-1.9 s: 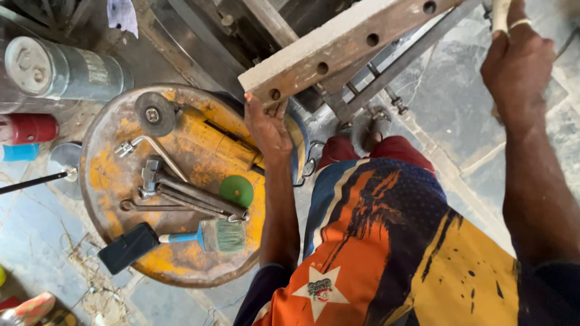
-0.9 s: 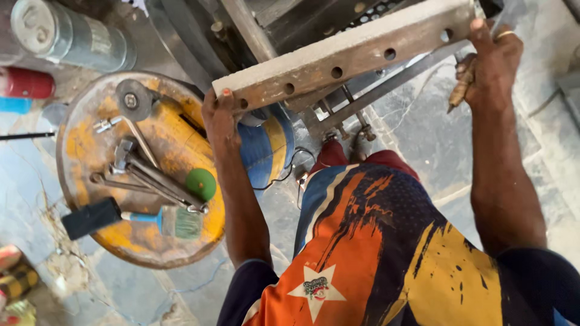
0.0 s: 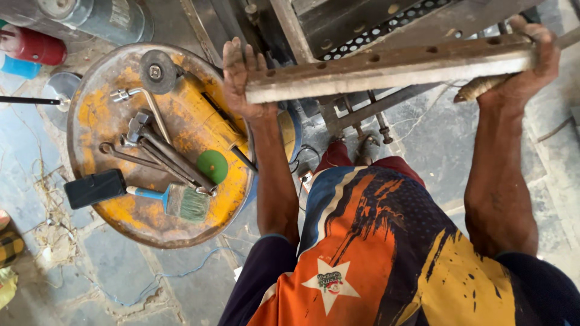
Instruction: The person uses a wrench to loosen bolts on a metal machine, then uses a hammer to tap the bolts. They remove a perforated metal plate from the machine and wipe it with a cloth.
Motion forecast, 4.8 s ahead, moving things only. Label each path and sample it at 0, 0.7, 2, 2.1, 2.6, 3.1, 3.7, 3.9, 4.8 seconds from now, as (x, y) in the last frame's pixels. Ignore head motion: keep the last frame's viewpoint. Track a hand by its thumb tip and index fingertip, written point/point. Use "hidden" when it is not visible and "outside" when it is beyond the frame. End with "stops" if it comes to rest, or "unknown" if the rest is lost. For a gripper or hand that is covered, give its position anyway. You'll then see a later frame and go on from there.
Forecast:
long steel blade with bolt holes: (390, 68) (384, 63) (378, 69) (378, 69) (378, 70) (381, 66) (401, 63) (401, 61) (405, 70)
knife with wrapped handle: (485, 85) (530, 30) (518, 74) (506, 78) (520, 155) (398, 75) (475, 70) (489, 70) (383, 90)
left hand: (229, 74)/(229, 49) (254, 81)/(245, 64) (248, 79)/(257, 85) (250, 78)/(256, 89) (253, 78)/(261, 83) (257, 74)/(259, 87) (279, 71)/(282, 82) (279, 72)/(283, 82) (276, 80)/(287, 64)
right hand: (547, 41)/(529, 33) (520, 20)/(509, 9) (518, 85)/(533, 57) (509, 93)/(522, 61) (520, 90)/(515, 92) (478, 96)/(475, 101) (452, 100)/(454, 104) (453, 102)/(454, 107) (395, 121)/(393, 119)

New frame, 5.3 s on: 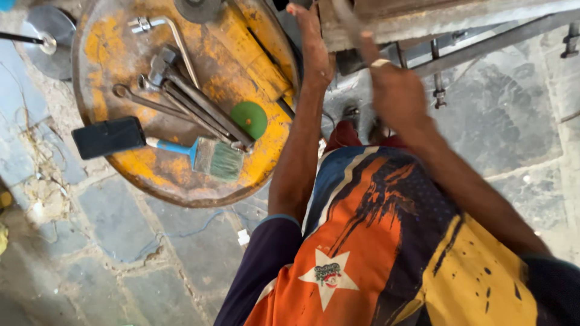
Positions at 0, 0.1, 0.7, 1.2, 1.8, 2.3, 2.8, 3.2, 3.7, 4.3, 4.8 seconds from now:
long steel blade with bolt holes: (453, 14) (447, 12) (454, 8) (458, 4) outside outside (465, 56) stops
knife with wrapped handle: (361, 41) (445, 48) (484, 60) (414, 52) (507, 40) (535, 27) outside outside outside outside outside
left hand: (315, 32)/(299, 2) (328, 43)/(303, 10) (315, 9)/outside (304, 13)/outside (320, 15)/(325, 0) (346, 11)/(330, 2) outside outside outside outside outside
right hand: (395, 84)/(395, 91) (422, 82)/(419, 88) (479, 104)/(490, 72) (410, 102)/(412, 90) (476, 70)/(477, 74) (512, 52)/(518, 42) outside outside outside outside outside

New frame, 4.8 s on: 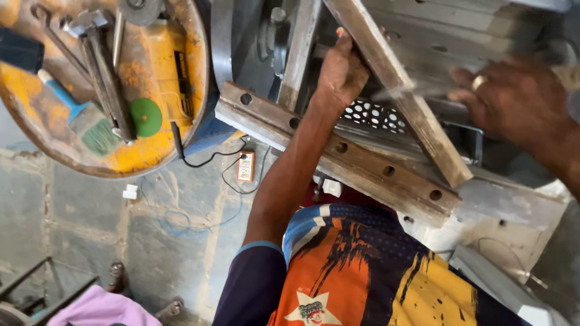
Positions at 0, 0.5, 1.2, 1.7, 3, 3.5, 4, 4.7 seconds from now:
long rusty steel bar: (390, 72) (398, 82) (404, 74) (404, 84) (407, 81) (409, 69) (407, 62) (407, 75)
knife with wrapped handle: (444, 89) (451, 71) (459, 53) outside outside outside outside (456, 78)
left hand: (345, 29)/(369, 23) (350, 32)/(378, 28) (362, 35)/(385, 29) (365, 44)/(381, 41) (363, 36)/(381, 29) (359, 30)/(378, 22) (329, 26)/(371, 18) (343, 31)/(369, 32)
right hand: (463, 97)/(475, 86) (465, 86)/(477, 73) (460, 50)/(473, 45) outside/(429, 1) outside outside outside (452, 75)/(467, 64)

